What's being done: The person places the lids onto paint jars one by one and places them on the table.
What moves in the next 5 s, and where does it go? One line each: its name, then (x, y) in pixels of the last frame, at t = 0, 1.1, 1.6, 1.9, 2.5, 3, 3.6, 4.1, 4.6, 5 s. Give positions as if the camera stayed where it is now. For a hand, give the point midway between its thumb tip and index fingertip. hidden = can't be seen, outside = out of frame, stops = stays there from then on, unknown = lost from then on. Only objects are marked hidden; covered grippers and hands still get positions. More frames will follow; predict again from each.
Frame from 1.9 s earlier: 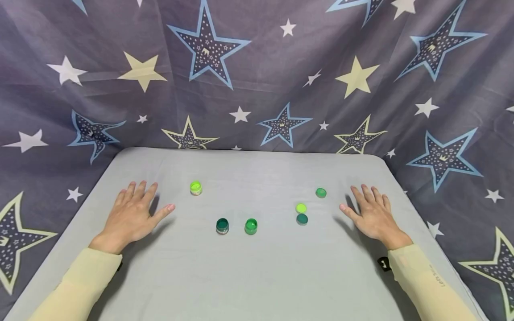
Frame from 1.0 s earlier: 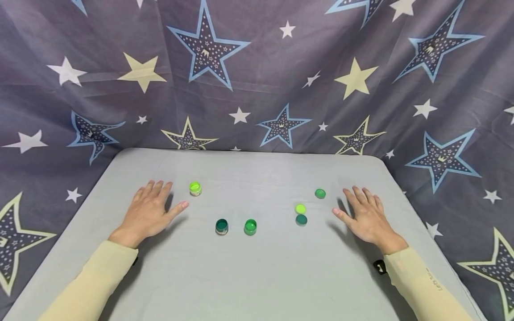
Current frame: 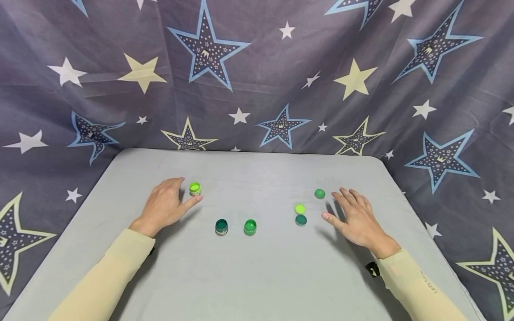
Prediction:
lime green paint jar: (195, 189) (195, 189) (195, 189) (195, 188) (195, 189) (197, 189) (203, 193) (211, 197) (218, 201) (221, 204)
left hand: (186, 187) (189, 186) (190, 187) (191, 187) (191, 190) (193, 190) (201, 194) (208, 199) (215, 203) (218, 206)
right hand: (322, 202) (315, 203) (314, 204) (312, 203) (305, 202) (297, 204) (292, 206) stops

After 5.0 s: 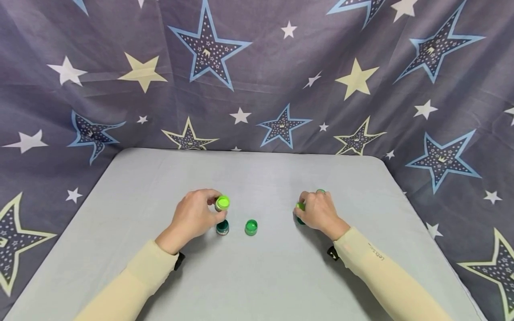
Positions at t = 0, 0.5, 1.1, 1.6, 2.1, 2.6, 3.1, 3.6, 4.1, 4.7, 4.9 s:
lime green paint jar: (222, 204) (228, 211) (235, 220) (239, 229) (244, 238) (247, 243) (248, 245) (247, 247) stops
lime green lid: (301, 206) (300, 206) (297, 210) (291, 216) (284, 222) (277, 229) (269, 237) (261, 243) (259, 245) stops
left hand: (219, 206) (225, 214) (231, 224) (235, 232) (240, 241) (243, 245) (244, 246) (245, 249) stops
right hand: (291, 206) (290, 203) (287, 208) (281, 215) (274, 223) (267, 229) (259, 238) (253, 245) (249, 248) stops

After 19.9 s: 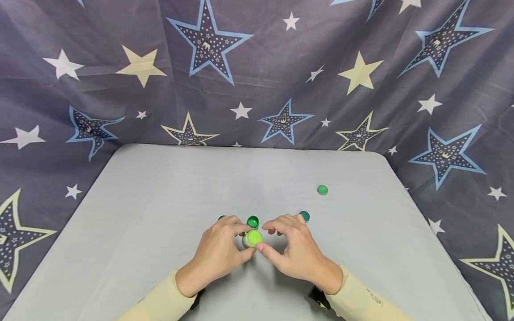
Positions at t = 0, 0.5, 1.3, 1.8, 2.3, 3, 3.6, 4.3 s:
lime green paint jar: (250, 241) (241, 232) (219, 216) (206, 204) (199, 198) stops
lime green lid: (255, 237) (243, 229) (220, 212) (206, 200) (199, 193) stops
left hand: (247, 241) (238, 234) (216, 216) (202, 203) (196, 196) (193, 197) (191, 198) (188, 199)
right hand: (253, 237) (260, 235) (271, 231) (272, 232) (271, 233) (272, 234) (274, 232) (279, 228)

